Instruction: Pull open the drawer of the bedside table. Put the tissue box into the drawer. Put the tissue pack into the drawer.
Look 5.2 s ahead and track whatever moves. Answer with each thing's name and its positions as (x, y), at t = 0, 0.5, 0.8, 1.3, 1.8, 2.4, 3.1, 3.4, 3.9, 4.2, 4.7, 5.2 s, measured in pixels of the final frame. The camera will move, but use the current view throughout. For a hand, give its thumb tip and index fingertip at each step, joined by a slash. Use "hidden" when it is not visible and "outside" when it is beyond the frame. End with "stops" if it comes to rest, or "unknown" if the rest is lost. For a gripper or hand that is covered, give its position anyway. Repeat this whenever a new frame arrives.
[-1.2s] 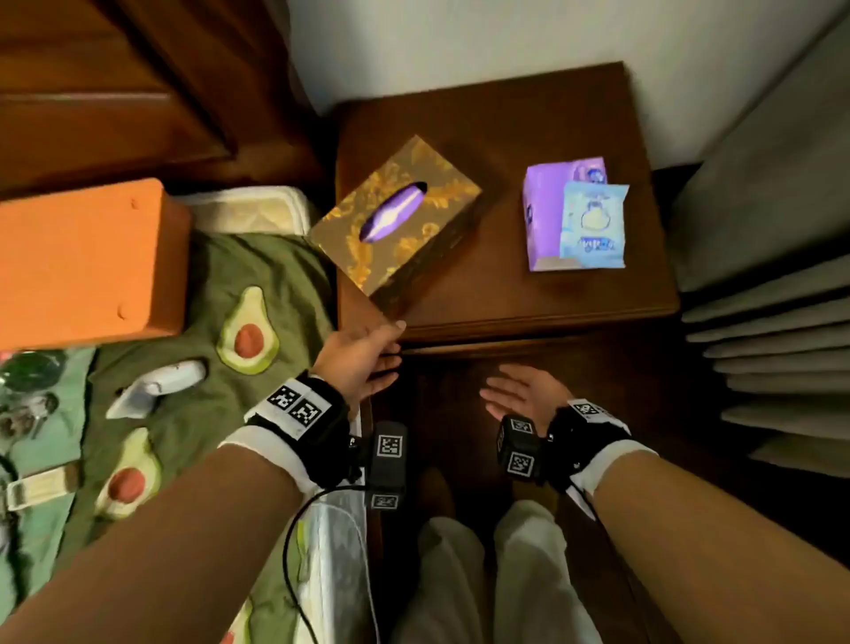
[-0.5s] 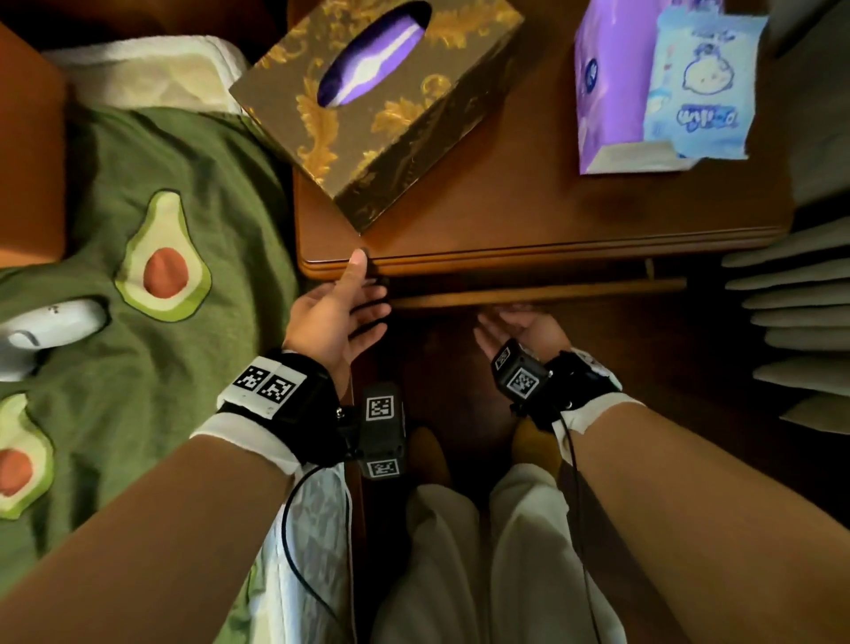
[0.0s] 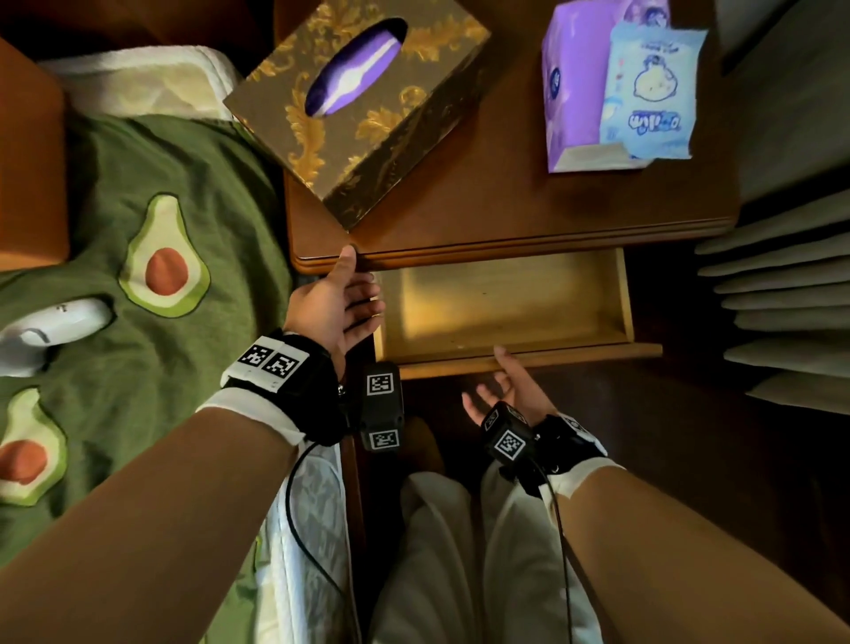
wooden bedside table drawer: (505, 313) (528, 314) stops
brown and gold tissue box: (359, 90) (363, 84) (362, 90) (429, 290) (464, 327) (448, 305) (505, 280) stops
purple tissue pack: (591, 86) (591, 86) (591, 86) (591, 86) (591, 86) (591, 86) (591, 86) (591, 86) (593, 91) (637, 232) (580, 294) (562, 268)
light blue wet wipes pack: (652, 92) (652, 92) (652, 92) (652, 92) (652, 92) (652, 92) (652, 92) (619, 96) (521, 103) (542, 219) (504, 322) (513, 320)
left hand: (349, 244)/(371, 275) (264, 108)/(272, 168) (316, 108)/(268, 120) (380, 297)/(329, 268) (392, 302)/(397, 323) (382, 333)/(390, 327) (573, 118)/(538, 102) (630, 86)/(577, 86) (502, 107)/(509, 102) (528, 209)/(534, 212) (498, 320)/(495, 309) (502, 322)/(501, 305)
right hand: (489, 348)/(488, 367) (443, 195)/(436, 234) (420, 25)/(454, 30) (481, 254)/(519, 265) (521, 293)/(519, 319) (507, 297)/(502, 287) (710, 42)/(714, 89) (645, 84)/(652, 96) (575, 83)/(616, 112) (645, 246)/(639, 251) (595, 287)/(609, 294) (587, 280)/(587, 277)

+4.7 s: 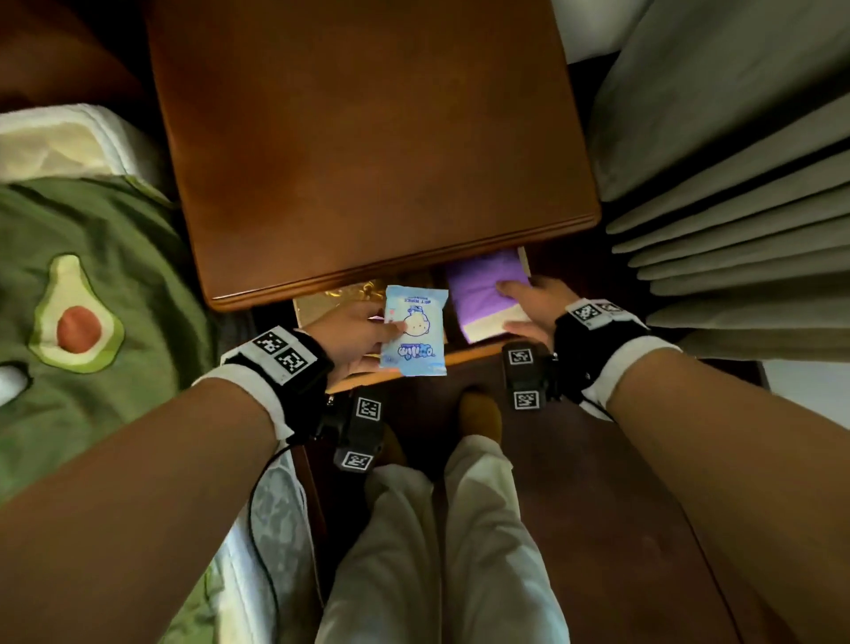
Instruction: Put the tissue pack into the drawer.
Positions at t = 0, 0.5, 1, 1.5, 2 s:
purple tissue pack: (487, 292) (470, 270) stops
light blue wet wipes pack: (416, 329) (426, 325) (479, 311) (476, 306) (484, 309)
left hand: (406, 330)/(407, 318) (415, 329)/(415, 312) (456, 307)/(456, 294) (393, 323)/(399, 325) (388, 356)/(407, 377)
right hand: (495, 286)/(515, 288) (492, 278)/(496, 274) (495, 303)/(490, 298) (495, 296)/(502, 298) (529, 304)/(527, 296)

